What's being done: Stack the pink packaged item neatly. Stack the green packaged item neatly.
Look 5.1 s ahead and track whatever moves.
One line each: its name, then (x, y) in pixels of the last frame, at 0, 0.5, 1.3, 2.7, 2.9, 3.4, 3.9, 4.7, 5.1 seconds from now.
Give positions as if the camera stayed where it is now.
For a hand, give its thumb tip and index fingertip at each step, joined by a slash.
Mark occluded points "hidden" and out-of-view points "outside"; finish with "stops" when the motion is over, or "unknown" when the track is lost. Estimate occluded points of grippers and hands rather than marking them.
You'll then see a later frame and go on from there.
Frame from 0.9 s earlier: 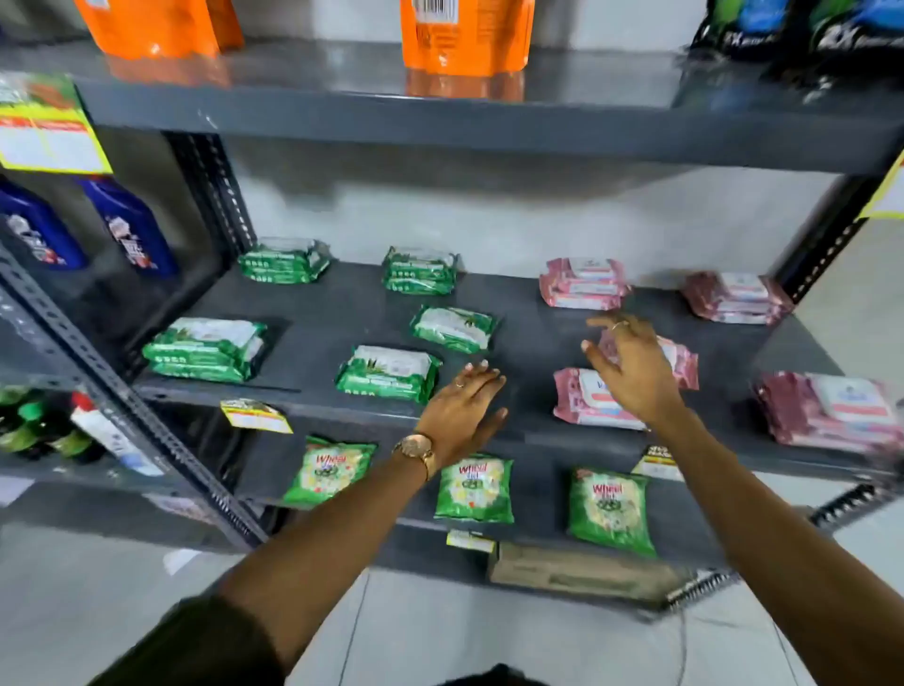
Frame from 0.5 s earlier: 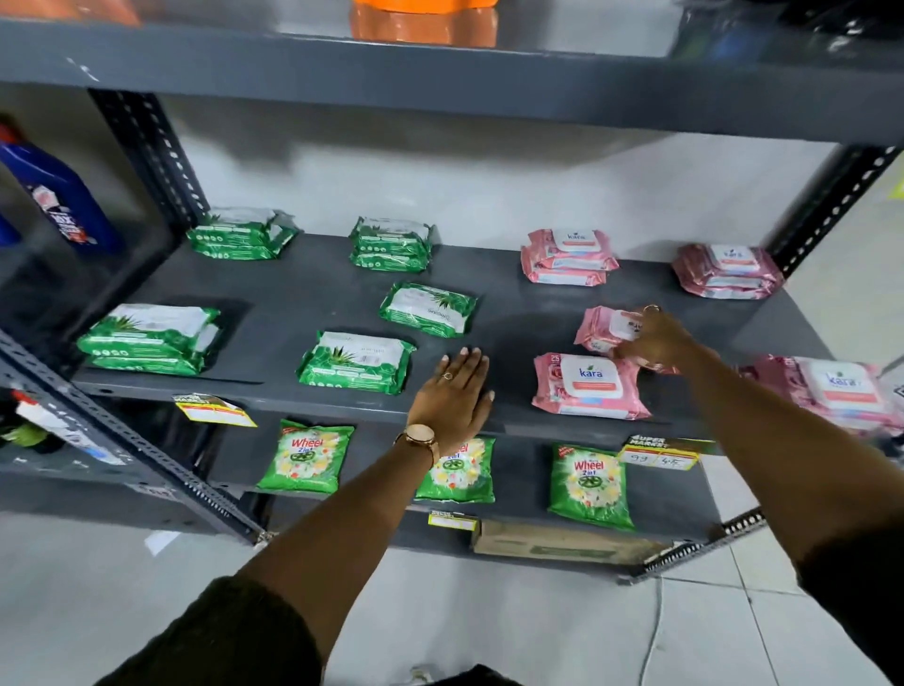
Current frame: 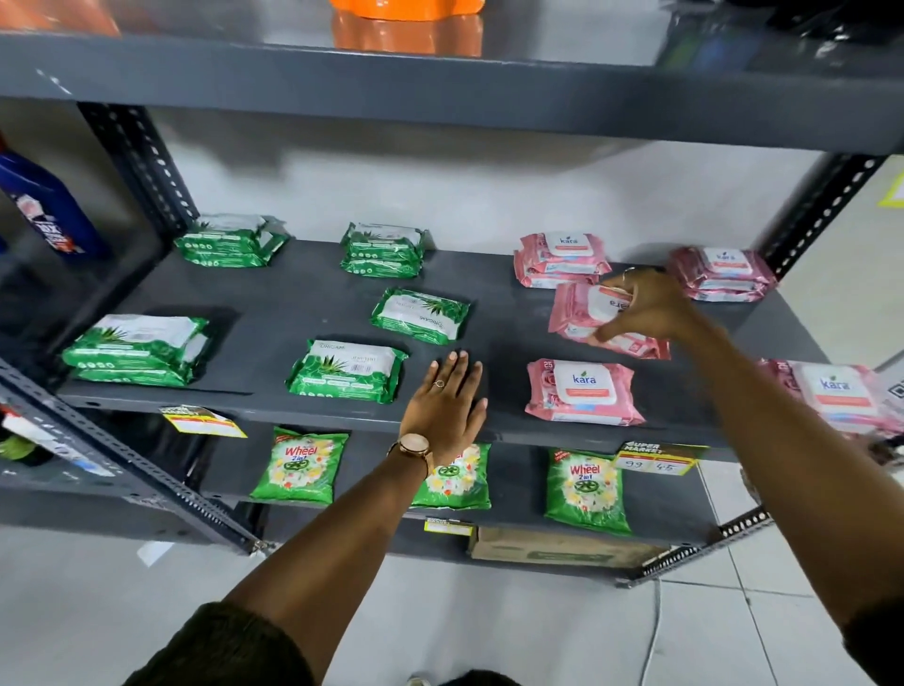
pink Kara wipes pack: (609, 320) (589, 367) stops
green and white wipes pack: (420, 314) (420, 314) (420, 314) (420, 314) (414, 313) (380, 313) (343, 353) (342, 363) (336, 358)
left hand: (481, 399)/(474, 361) (481, 397)/(476, 359) (481, 397)/(475, 359) (277, 343)/(279, 312) (257, 363)/(257, 333) (272, 359)/(270, 325) stops
right hand: (592, 344)/(600, 296) (584, 398)/(585, 323) (618, 362)/(546, 344) (420, 335)/(435, 302) (404, 335)/(426, 298) (364, 339)/(379, 305) (324, 369)/(349, 311) (359, 373)/(306, 337) (308, 380)/(357, 343)

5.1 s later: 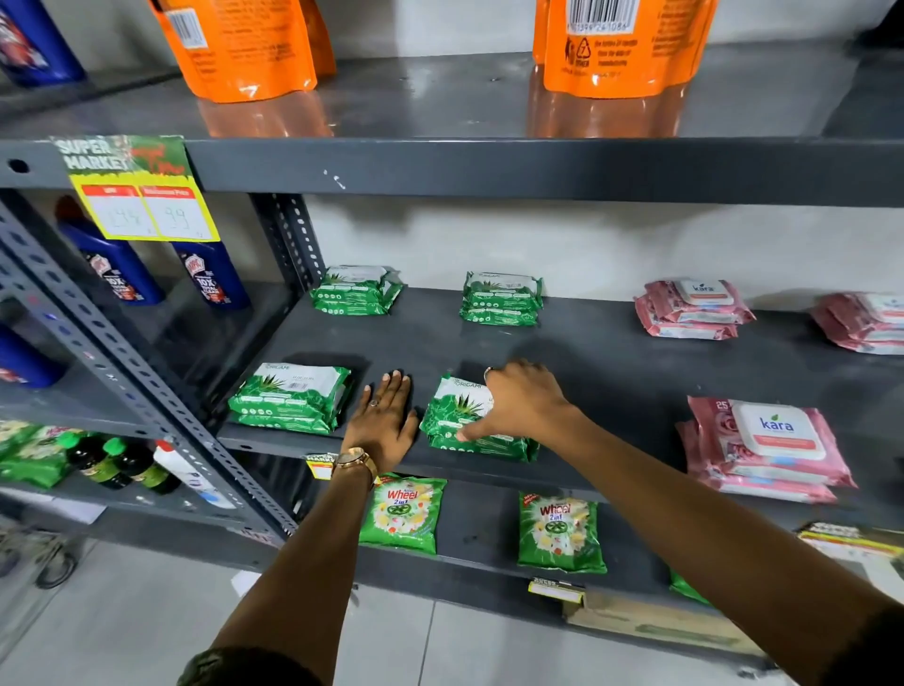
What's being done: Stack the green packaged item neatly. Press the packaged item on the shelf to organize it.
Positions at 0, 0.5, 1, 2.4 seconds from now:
left hand: (412, 410)/(404, 374) (411, 410)/(403, 375) (513, 405)/(501, 367) (538, 420)/(504, 357)
right hand: (459, 436)/(500, 397) (465, 437)/(484, 383) (659, 386)/(691, 360) (741, 429)/(785, 390)

